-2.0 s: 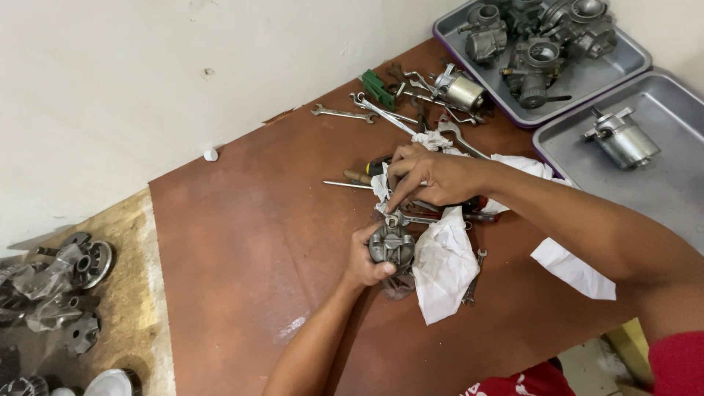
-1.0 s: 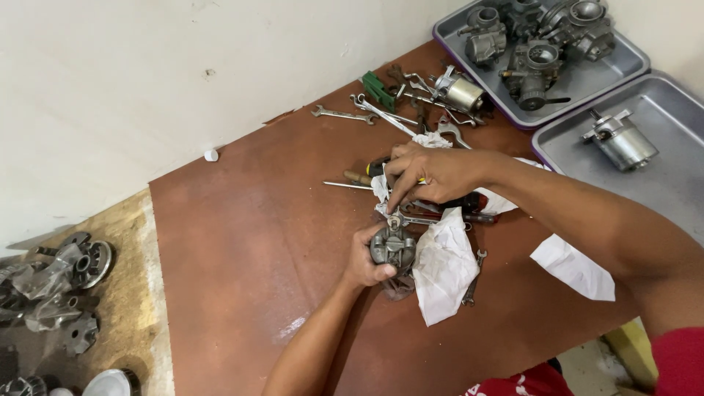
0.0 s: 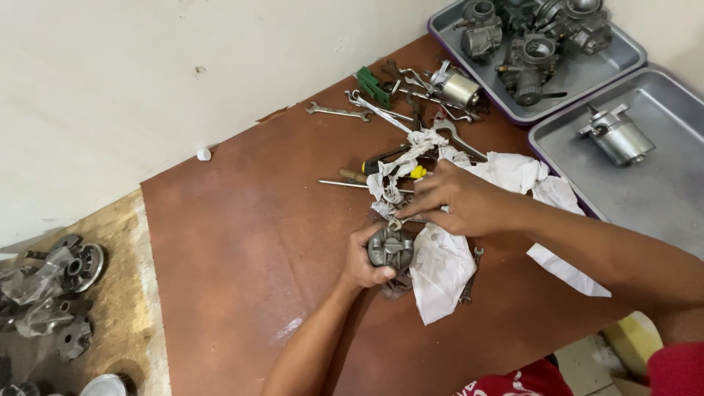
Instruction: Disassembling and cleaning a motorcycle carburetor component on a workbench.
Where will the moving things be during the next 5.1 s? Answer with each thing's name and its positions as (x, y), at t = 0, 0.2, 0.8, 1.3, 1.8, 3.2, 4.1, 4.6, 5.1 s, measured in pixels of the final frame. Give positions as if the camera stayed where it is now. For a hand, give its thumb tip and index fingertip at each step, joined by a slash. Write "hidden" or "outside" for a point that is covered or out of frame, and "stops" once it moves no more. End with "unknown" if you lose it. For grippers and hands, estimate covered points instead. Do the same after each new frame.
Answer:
small open-end wrench: (411, 211) (420, 227) (427, 234) (411, 195) (395, 206) (416, 209) (420, 199) (393, 203) (387, 206)
right hand: (422, 217)/(405, 219) (422, 233)/(412, 231) (434, 242)/(415, 236) (410, 194)/(413, 202) (394, 212)/(395, 214) (421, 209)/(409, 210) (419, 203)/(409, 202) (393, 209)/(392, 212) (391, 215)/(389, 220)

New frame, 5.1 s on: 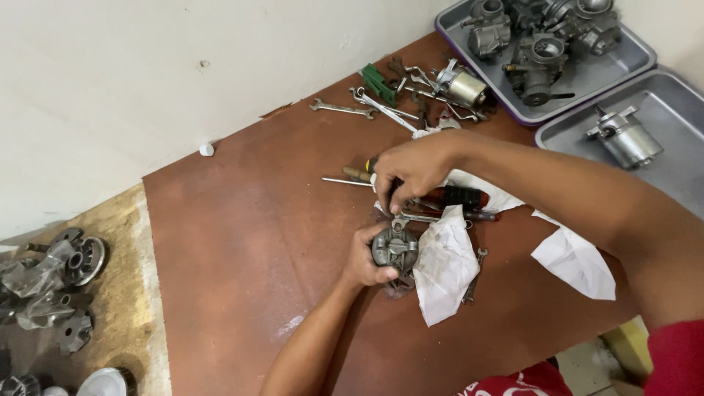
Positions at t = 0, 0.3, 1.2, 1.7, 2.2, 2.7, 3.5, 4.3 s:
small open-end wrench: (392, 206) (404, 209) (412, 190) (394, 204) (390, 204) (387, 205) (415, 230) (391, 207)
right hand: (396, 215)/(394, 220) (407, 211)/(400, 216) (415, 193)/(403, 193) (401, 213)/(401, 217) (396, 212)/(398, 217) (393, 213)/(393, 215) (422, 241)/(403, 212) (401, 206)/(387, 214)

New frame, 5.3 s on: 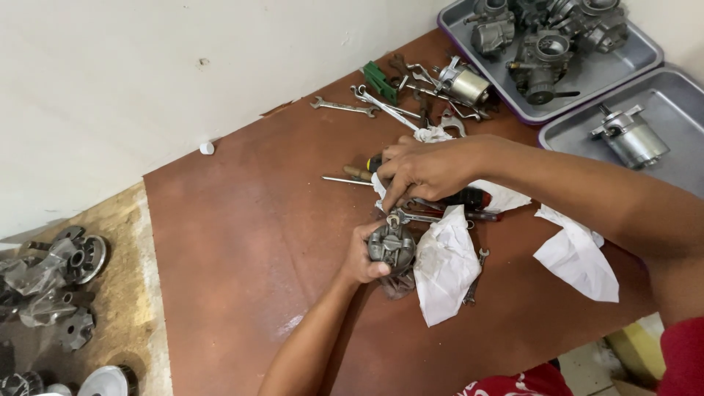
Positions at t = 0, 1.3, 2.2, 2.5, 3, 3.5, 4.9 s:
small open-end wrench: (391, 205) (419, 226) (425, 224) (425, 230) (417, 211) (409, 207) (409, 207)
left hand: (392, 273)/(397, 242) (399, 270)/(400, 238) (388, 246)/(404, 231) (379, 240)/(403, 232) (381, 247)/(406, 237) stops
right hand: (401, 204)/(391, 215) (439, 230)/(405, 212) (401, 262)/(392, 207) (396, 267)/(389, 212) (421, 214)/(408, 209) (413, 210)/(399, 213) (410, 213)/(400, 214)

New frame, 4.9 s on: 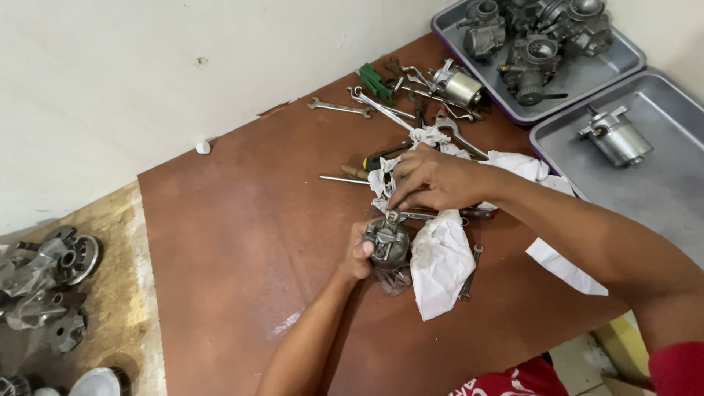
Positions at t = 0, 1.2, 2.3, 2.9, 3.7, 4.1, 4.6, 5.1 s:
small open-end wrench: (403, 202) (416, 216) (402, 203) (424, 222) (409, 200) (416, 215) (409, 203) (421, 227)
right hand: (404, 208)/(394, 210) (412, 216)/(405, 214) (405, 211)/(396, 214) (417, 227)/(414, 219) (408, 209)/(398, 210) (411, 222)/(406, 221) (409, 211)/(403, 208) (415, 235)/(414, 230)

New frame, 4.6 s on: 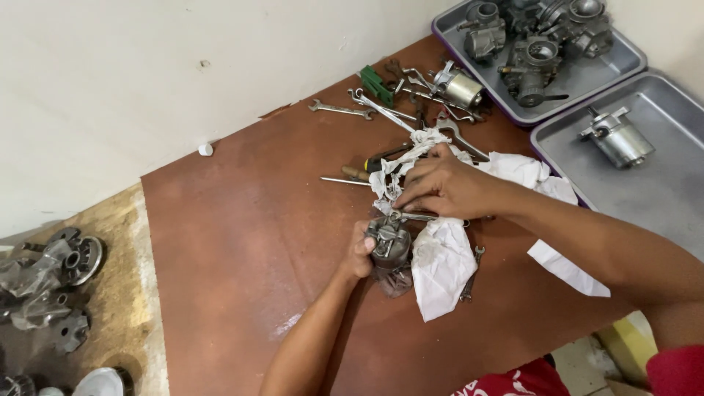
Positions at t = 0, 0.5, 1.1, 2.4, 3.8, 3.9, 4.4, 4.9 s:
dark grey metal cylindrical component: (389, 242) (391, 244) (388, 243) (389, 226) (387, 251) (388, 258) stops
small open-end wrench: (408, 204) (419, 228) (409, 203) (410, 193) (410, 232) (411, 244) (412, 245) (417, 237)
left hand: (377, 240)/(399, 239) (382, 243)/(402, 238) (373, 232)/(398, 237) (373, 209)/(393, 219) (361, 254)/(399, 232) (365, 268)/(396, 243) (383, 277)/(404, 248) (378, 264)/(398, 249)
right hand: (408, 211)/(402, 208) (413, 235)/(413, 230) (403, 214)/(400, 212) (411, 205)/(401, 201) (408, 233)/(394, 225) (408, 246)/(397, 237) (414, 243)/(404, 238) (411, 240)/(406, 231)

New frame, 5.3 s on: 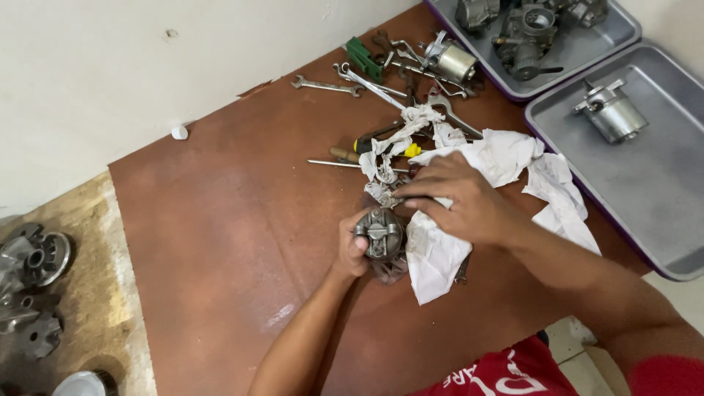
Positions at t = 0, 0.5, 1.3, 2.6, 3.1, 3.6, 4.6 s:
small open-end wrench: (419, 199) (396, 195) (396, 198) (418, 198) (388, 193) (386, 196) (396, 196)
right hand: (410, 201)/(399, 195) (396, 195)/(385, 199) (399, 203)/(391, 206) (412, 201)/(406, 195) (391, 196)/(381, 202) (384, 174)/(376, 176) (396, 200)/(385, 201)

